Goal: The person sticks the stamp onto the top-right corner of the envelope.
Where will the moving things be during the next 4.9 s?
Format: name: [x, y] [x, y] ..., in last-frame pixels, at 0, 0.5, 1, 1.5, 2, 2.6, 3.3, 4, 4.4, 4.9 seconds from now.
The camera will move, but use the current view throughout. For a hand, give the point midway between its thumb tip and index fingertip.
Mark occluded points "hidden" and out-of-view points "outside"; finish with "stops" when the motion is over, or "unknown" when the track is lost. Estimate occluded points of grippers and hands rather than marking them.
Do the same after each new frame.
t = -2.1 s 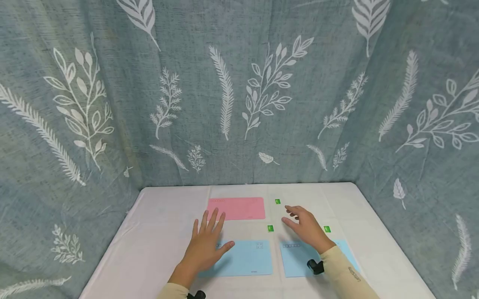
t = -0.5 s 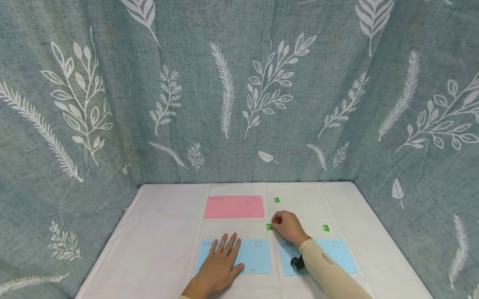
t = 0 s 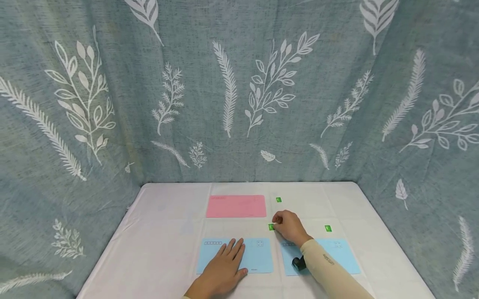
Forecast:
green postage stamp: [271, 227] [271, 227] [270, 227] [267, 229] [259, 236] [255, 239] [254, 242] stops
right hand: [263, 222] [263, 222] [263, 221] [260, 222] [251, 229] [247, 233] stops

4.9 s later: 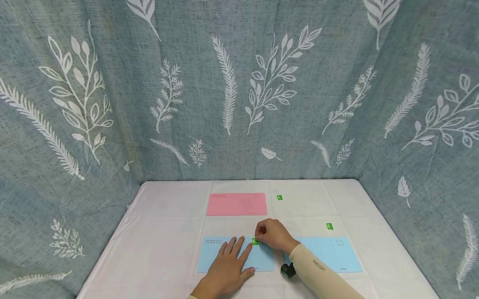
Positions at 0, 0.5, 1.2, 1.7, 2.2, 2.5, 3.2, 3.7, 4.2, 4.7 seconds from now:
left hand: [244, 253] [245, 252] [245, 252] [245, 253] [245, 253] [245, 253] [245, 253] [245, 249] [241, 232] [237, 214]
right hand: [247, 235] [246, 235] [246, 236] [246, 236] [246, 236] [246, 236] [247, 235] [247, 231] [249, 225] [255, 217]

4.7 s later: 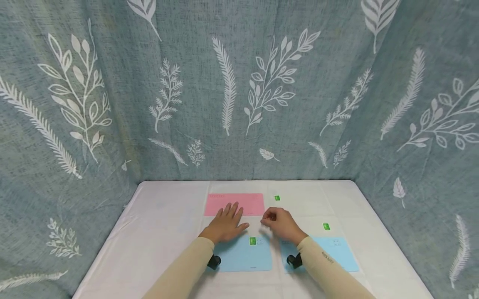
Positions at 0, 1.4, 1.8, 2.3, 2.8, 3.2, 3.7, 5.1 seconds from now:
green postage stamp: [277, 198] [277, 199] [276, 200] [276, 201] [276, 201] [276, 201] [271, 201] [251, 199]
right hand: [253, 217] [267, 198] [269, 198] [267, 199] [267, 199] [267, 198] [263, 197] [243, 195]

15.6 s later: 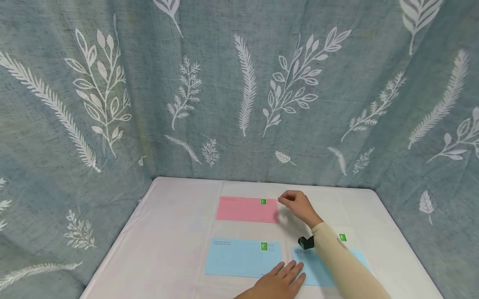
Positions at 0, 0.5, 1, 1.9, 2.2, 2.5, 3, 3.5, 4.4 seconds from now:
green postage stamp: [343, 238] [343, 238] [344, 237] [344, 237] [344, 237] [343, 235] [346, 239] [346, 250] [345, 253]
left hand: [292, 287] [290, 288] [289, 288] [325, 291] [332, 289] [332, 289] [332, 288] [334, 284] [336, 287]
right hand: [268, 197] [302, 209] [330, 229] [331, 231] [331, 230] [332, 228] [333, 232] [332, 241] [332, 245]

